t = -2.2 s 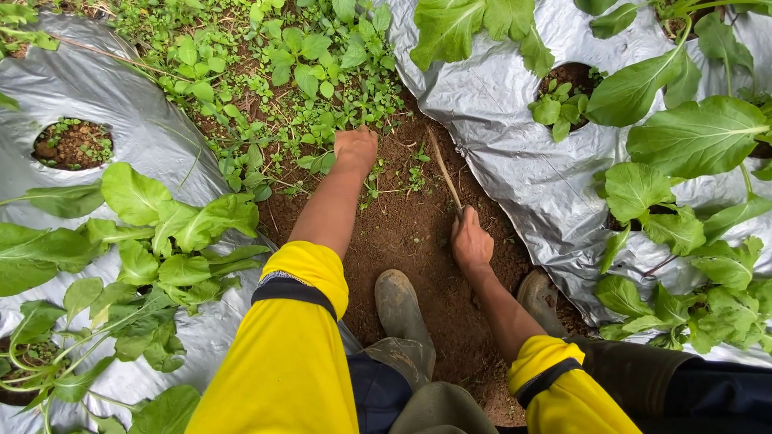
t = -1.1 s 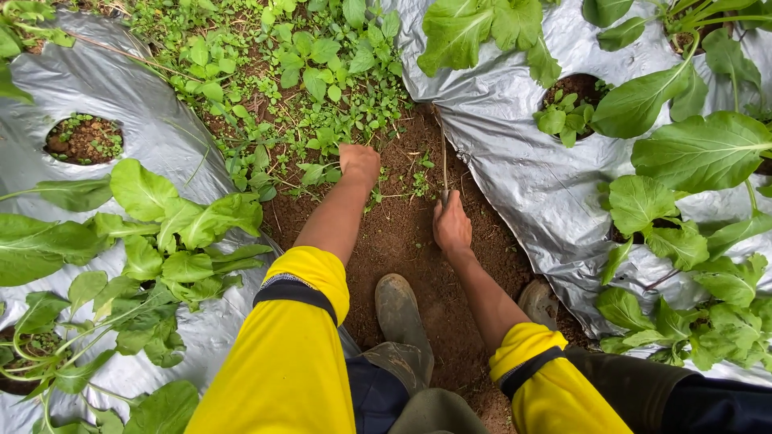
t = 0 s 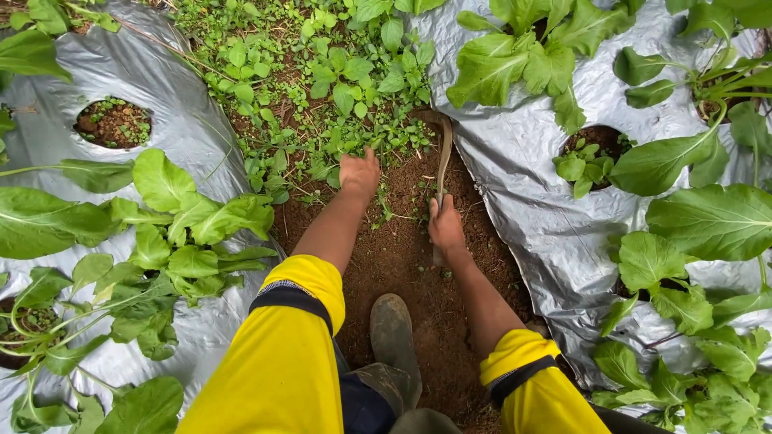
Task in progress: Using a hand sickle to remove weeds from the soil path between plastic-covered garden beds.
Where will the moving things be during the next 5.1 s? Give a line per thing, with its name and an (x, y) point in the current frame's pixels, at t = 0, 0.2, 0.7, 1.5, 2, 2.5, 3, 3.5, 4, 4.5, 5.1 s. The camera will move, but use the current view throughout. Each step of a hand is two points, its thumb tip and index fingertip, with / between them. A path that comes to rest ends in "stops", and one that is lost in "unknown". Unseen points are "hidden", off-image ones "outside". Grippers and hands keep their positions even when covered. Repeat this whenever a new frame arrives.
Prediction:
curved hand sickle: (442, 169) (443, 191) (426, 205) (429, 171) (430, 175) (409, 163) (393, 169) (376, 182) (387, 206) (373, 206) (379, 169)
clump of small green weeds: (398, 133) (398, 133) (398, 133) (398, 133) (398, 133) (398, 133) (398, 133) (348, 166) (348, 176) (346, 179) (351, 174)
left hand: (364, 186)/(369, 165) (360, 188)/(368, 168) (361, 180)/(358, 181) (357, 175)/(355, 167) (356, 177)/(392, 138) (347, 202)/(339, 168) (350, 212)/(333, 171) (334, 211)/(320, 171) (327, 212)/(310, 179) (329, 202)/(310, 168) (324, 198)/(309, 172)
right hand: (430, 200)/(434, 206) (429, 236)/(438, 225) (415, 255)/(429, 229) (415, 215)/(429, 190) (414, 216)/(429, 191) (394, 209)/(410, 181) (382, 218)/(394, 190) (377, 235)/(385, 205) (388, 258)/(395, 226) (376, 257)/(380, 226) (375, 217)/(383, 189)

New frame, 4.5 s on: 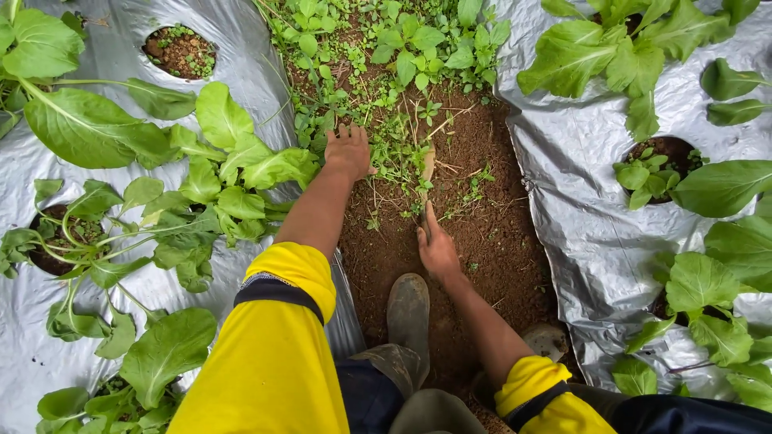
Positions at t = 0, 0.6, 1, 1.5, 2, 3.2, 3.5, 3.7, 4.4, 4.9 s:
curved hand sickle: (426, 180) (436, 144) (429, 134) (430, 120) (438, 126) (479, 95) (464, 94) (458, 93) (435, 115) (426, 99)
clump of small green weeds: (397, 149) (401, 147) (398, 140) (390, 135) stops
left hand: (376, 171)/(362, 133) (370, 166)/(359, 138) (371, 164)/(360, 137) (370, 163)/(358, 135) (368, 161)/(355, 132) (376, 161)/(377, 137) (384, 146)/(364, 123) (368, 141)/(351, 119) (351, 154)/(333, 132) (339, 175)/(326, 142)
right hand: (420, 232)/(428, 201) (423, 192)/(435, 166) (416, 189)/(428, 161) (413, 170)/(428, 142) (424, 175)/(439, 146) (502, 141)/(500, 113) (477, 140)/(479, 115) (457, 145)/(464, 123) (441, 165)/(445, 136) (431, 147)/(433, 119)

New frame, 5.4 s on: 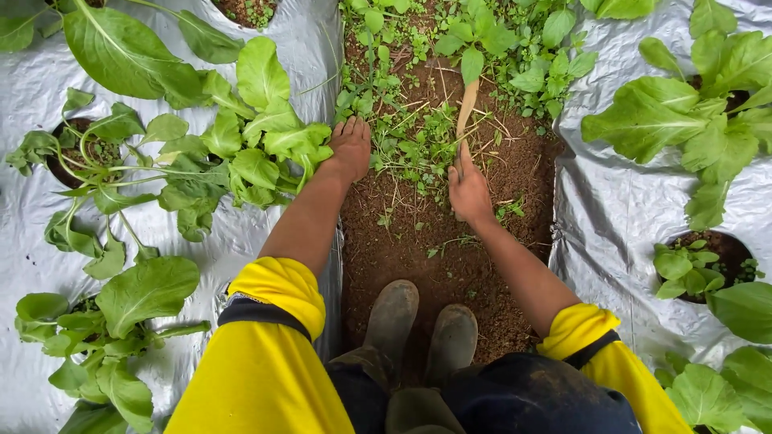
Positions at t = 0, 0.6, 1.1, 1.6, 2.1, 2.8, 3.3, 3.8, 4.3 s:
curved hand sickle: (463, 118) (466, 80) (438, 137) (431, 126) (427, 125) (400, 177) (405, 125) (397, 119) (399, 71)
left hand: (360, 161)/(366, 126) (350, 155)/(364, 122) (341, 160)/(342, 126) (323, 187)/(312, 184) (328, 191)/(319, 185) stops
right hand: (452, 171)/(465, 141) (483, 126)/(485, 97) (425, 189)/(440, 170) (426, 183)/(437, 155) (419, 178)/(432, 150) (400, 233)/(409, 203) (394, 179)/(408, 154) (389, 173)/(402, 149) (385, 123)/(400, 96)

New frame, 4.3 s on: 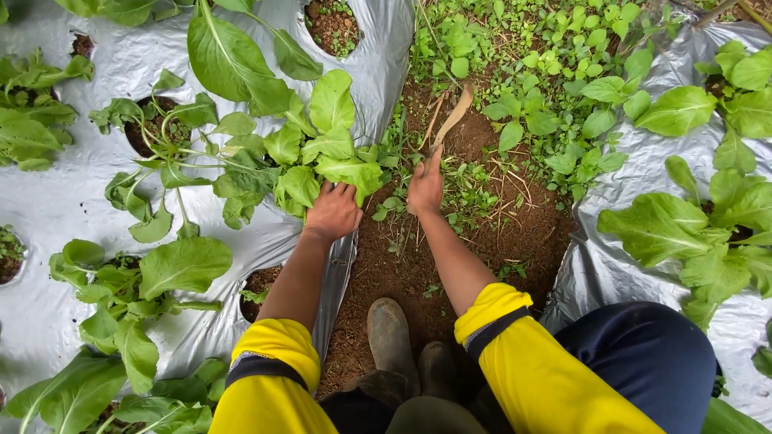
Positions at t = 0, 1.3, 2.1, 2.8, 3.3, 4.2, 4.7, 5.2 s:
curved hand sickle: (446, 125) (440, 120) (440, 111) (427, 158) (422, 166) (415, 196) (414, 198) (413, 229)
right hand: (422, 166)/(441, 146) (421, 165)/(436, 146) (421, 152)/(437, 130) (409, 202)/(424, 180) (404, 207)/(421, 187) (400, 238)/(415, 219) (401, 240)/(415, 222) (402, 276)/(416, 257)

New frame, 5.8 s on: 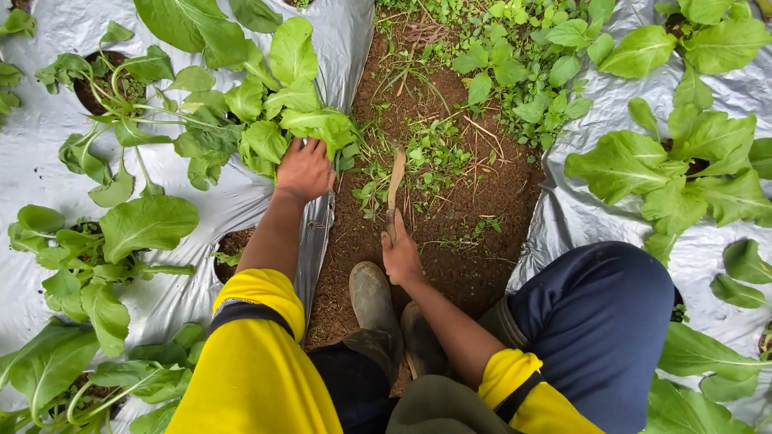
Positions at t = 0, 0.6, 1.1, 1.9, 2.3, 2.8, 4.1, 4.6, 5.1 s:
curved hand sickle: (393, 190) (412, 191) (404, 211) (386, 221) (382, 186) (378, 179) (400, 193) (471, 140) (397, 238)
left hand: (329, 171)/(321, 164) (330, 170)/(326, 153) (329, 168)/(330, 153) (329, 169)/(330, 150) (327, 170)/(327, 157) (327, 173)/(325, 162) (328, 170)/(322, 165) (329, 168)/(324, 158) (330, 164)/(327, 153)
right hand: (387, 234)/(399, 210) (412, 242)/(424, 215) (410, 248)/(420, 240) (380, 263)/(392, 254) (374, 223)/(385, 217) (366, 218)/(374, 217) (403, 230)/(413, 221) (485, 176)/(495, 169) (422, 236)/(438, 246)

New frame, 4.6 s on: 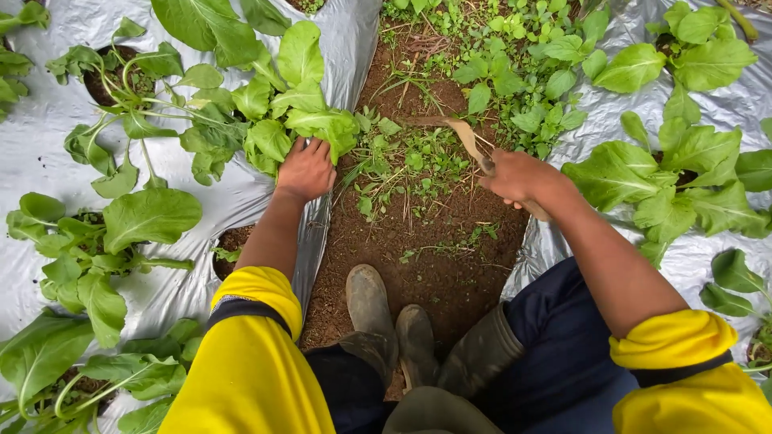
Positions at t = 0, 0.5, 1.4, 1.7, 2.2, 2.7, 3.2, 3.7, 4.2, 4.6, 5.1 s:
curved hand sickle: (470, 145) (395, 239) (389, 211) (403, 158) (423, 212) (464, 166) (459, 256) (497, 168) (456, 225) (475, 170) (510, 213)
clump of small green weeds: (420, 164) (420, 164) (420, 164) (437, 95) (448, 110) (470, 106) (501, 131) stops
right hand: (483, 180)/(493, 174) (420, 238)/(435, 249) (421, 209)/(438, 227) (426, 156)/(438, 175) (454, 203)/(471, 217) (479, 167)/(505, 181) (474, 250)/(495, 250) (517, 168)/(545, 179) (479, 218)/(498, 224) (491, 171)/(517, 182) (531, 201)/(545, 204)

